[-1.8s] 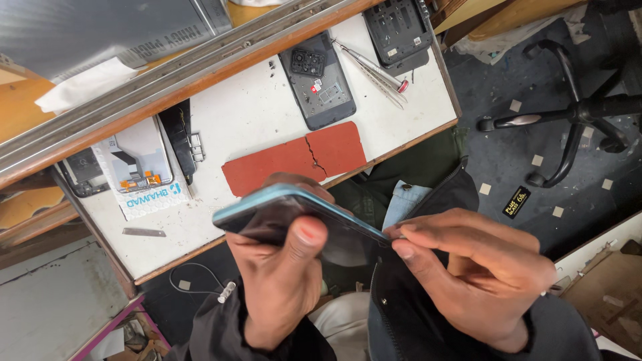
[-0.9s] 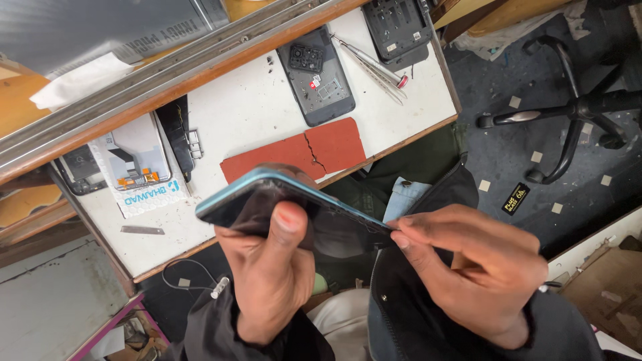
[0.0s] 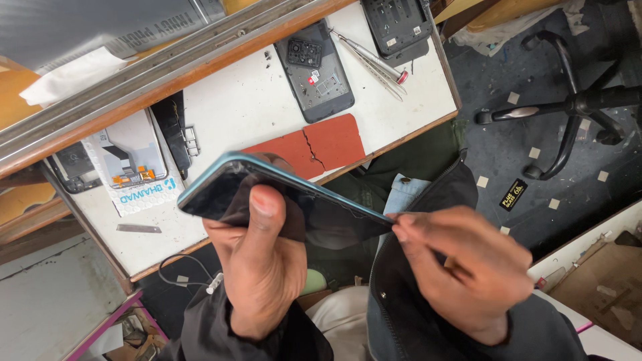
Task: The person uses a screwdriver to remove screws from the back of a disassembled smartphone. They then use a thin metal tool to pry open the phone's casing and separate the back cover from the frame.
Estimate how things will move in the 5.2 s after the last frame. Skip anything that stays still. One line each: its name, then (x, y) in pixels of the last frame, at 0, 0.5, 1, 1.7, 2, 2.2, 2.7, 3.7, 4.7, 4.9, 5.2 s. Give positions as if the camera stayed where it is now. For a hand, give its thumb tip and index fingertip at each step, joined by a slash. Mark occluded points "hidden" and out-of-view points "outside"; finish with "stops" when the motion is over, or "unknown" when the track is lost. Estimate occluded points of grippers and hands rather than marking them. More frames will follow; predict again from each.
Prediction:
light blue smartphone: (293, 204) (290, 199) (301, 188) (377, 216) (368, 229) (380, 243) (376, 251) (365, 251) (346, 261) (349, 267) (345, 267)
thin metal pry blade: hidden hidden hidden hidden hidden (509, 169) (432, 243) (411, 254) (410, 236) (401, 259) (403, 250)
left hand: (264, 195)/(261, 175) (259, 186)/(257, 162) (225, 146)/(248, 121) (384, 253)/(381, 206) (389, 250)/(378, 223) (392, 267)/(384, 232) (399, 274)/(392, 233) (396, 265)/(378, 232) (393, 278)/(377, 238) (400, 277)/(383, 243) (398, 272)/(380, 238)
right hand: (398, 224)/(408, 213) (399, 225)/(412, 215) (342, 249)/(358, 220) (398, 235)/(405, 215) (463, 175)/(445, 111) (502, 189)/(498, 146) (445, 240)/(459, 209) (420, 273)/(425, 265) (435, 266)/(405, 245) (402, 278)/(404, 265) (415, 280)/(407, 257)

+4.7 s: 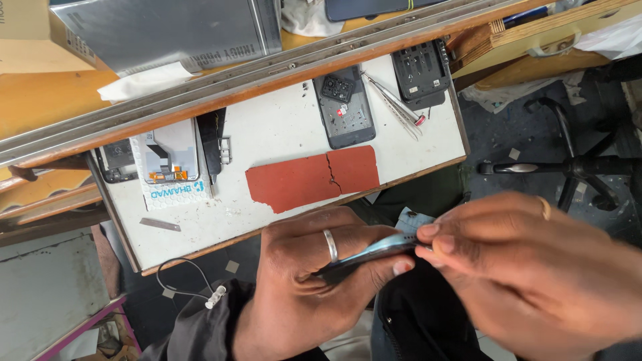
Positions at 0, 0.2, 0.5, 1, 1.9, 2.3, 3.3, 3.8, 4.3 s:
light blue smartphone: (371, 254) (375, 257) (372, 256) (373, 259) (373, 269) (373, 267) (370, 266) (362, 283) (374, 311)
thin metal pry blade: (422, 244) (418, 256) (417, 253) (414, 258) (435, 259) (419, 262) (414, 260) (413, 282) (413, 299)
left hand: (409, 271)/(399, 236) (417, 269)/(405, 238) (416, 264)/(404, 233) (411, 274)/(402, 245) (409, 292)/(403, 267) (409, 283)/(395, 263) (391, 281)/(384, 259) (373, 294)/(360, 286) (384, 323)/(371, 309)
right hand: (442, 273)/(419, 249) (416, 274)/(421, 258) (424, 282)/(421, 256) (419, 282)/(419, 262) (448, 262)/(447, 238) (429, 290)/(422, 267) (421, 279)/(417, 258) (391, 272)/(399, 262) (419, 300)/(422, 285)

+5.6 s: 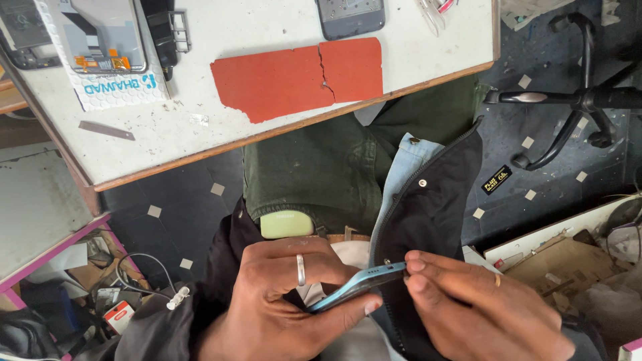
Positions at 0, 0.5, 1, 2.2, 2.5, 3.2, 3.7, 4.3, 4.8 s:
light blue smartphone: (361, 285) (361, 276) (377, 277) (373, 293) (377, 297) (342, 252) (329, 233) (323, 231) (314, 232)
thin metal pry blade: hidden (430, 281) hidden hidden hidden (433, 229) (371, 214) (362, 213) hidden
left hand: (373, 305)/(356, 290) (378, 288)/(366, 275) (387, 294)/(381, 269) (370, 320)/(365, 277) (369, 326)/(363, 276) (347, 254)/(356, 232) (348, 234)/(347, 222) (336, 227)/(338, 215) (350, 245)/(339, 226)
right hand: (413, 276)/(416, 271) (428, 273)/(439, 262) (409, 268)/(406, 256) (389, 278)/(388, 268) (385, 282)/(387, 273) (436, 234)/(432, 216) (384, 221)/(383, 199) (371, 222)/(371, 201) (372, 216)/(388, 214)

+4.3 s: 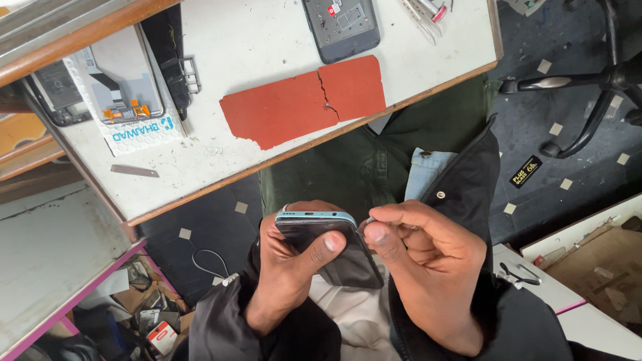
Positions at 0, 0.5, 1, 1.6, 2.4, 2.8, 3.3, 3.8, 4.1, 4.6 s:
light blue smartphone: (329, 244) (320, 246) (315, 246) (328, 220) (324, 203) (312, 204) (318, 209) (302, 215) (311, 206) (300, 199)
thin metal pry blade: (366, 224) hidden hidden (407, 229) hidden hidden (380, 218) (379, 221) stops
left hand: (341, 239)/(343, 227) (356, 256)/(345, 238) (360, 258)/(339, 247) (361, 235)/(347, 218) (321, 195)/(306, 172) (335, 219)/(306, 219) (322, 215)/(312, 185) (334, 233)/(300, 229) (308, 206)/(295, 183) (271, 167)/(265, 140)
right hand: (376, 233)/(375, 211) (373, 228)/(386, 226) (372, 236)/(393, 230) (404, 226)/(434, 213) (384, 216)/(397, 197) (383, 227)/(390, 210) (386, 226)/(399, 209) (376, 219)/(388, 214) (371, 221)/(381, 204) (390, 230)/(389, 209)

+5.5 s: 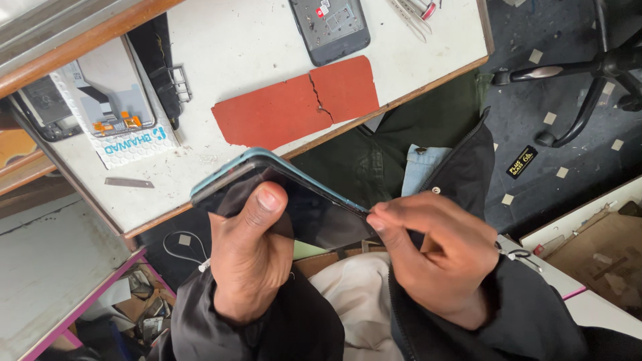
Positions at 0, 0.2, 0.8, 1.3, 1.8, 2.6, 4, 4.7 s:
light blue smartphone: (293, 201) (292, 198) (290, 193) (289, 193) (282, 198) (291, 188) (347, 157) (358, 197)
left hand: (270, 198)/(253, 155) (262, 175)/(250, 147) (231, 155)/(259, 123) (232, 158)/(250, 123) (230, 181)/(235, 157) (223, 155)/(251, 126) (358, 157)/(358, 144) (374, 232)/(364, 195)
right hand: (374, 214)/(382, 206) (381, 223)/(389, 212) (404, 221)/(401, 209) (403, 223)/(403, 210) (388, 221)/(394, 219) (416, 206)/(411, 196) (423, 58)/(387, 41) (440, 160)/(433, 114)

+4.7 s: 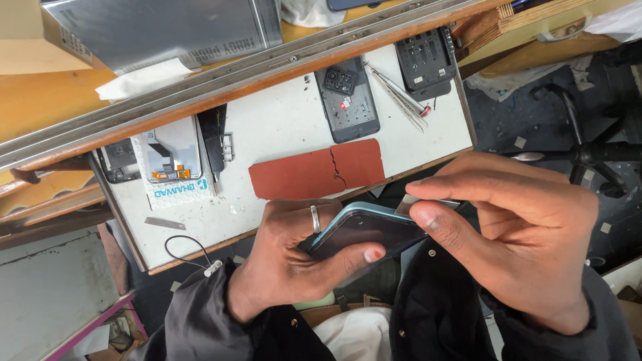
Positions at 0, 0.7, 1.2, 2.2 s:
light blue smartphone: (366, 231) (350, 234) (348, 238) (351, 250)
thin metal pry blade: (421, 205) hidden hidden (390, 227)
left hand: (377, 257)/(370, 230) (377, 259)/(363, 233) (371, 262)/(349, 247) (373, 273)/(334, 267)
right hand: (421, 206)/(416, 178) (401, 228)/(394, 221) (394, 222)/(392, 214) (397, 232)/(401, 215)

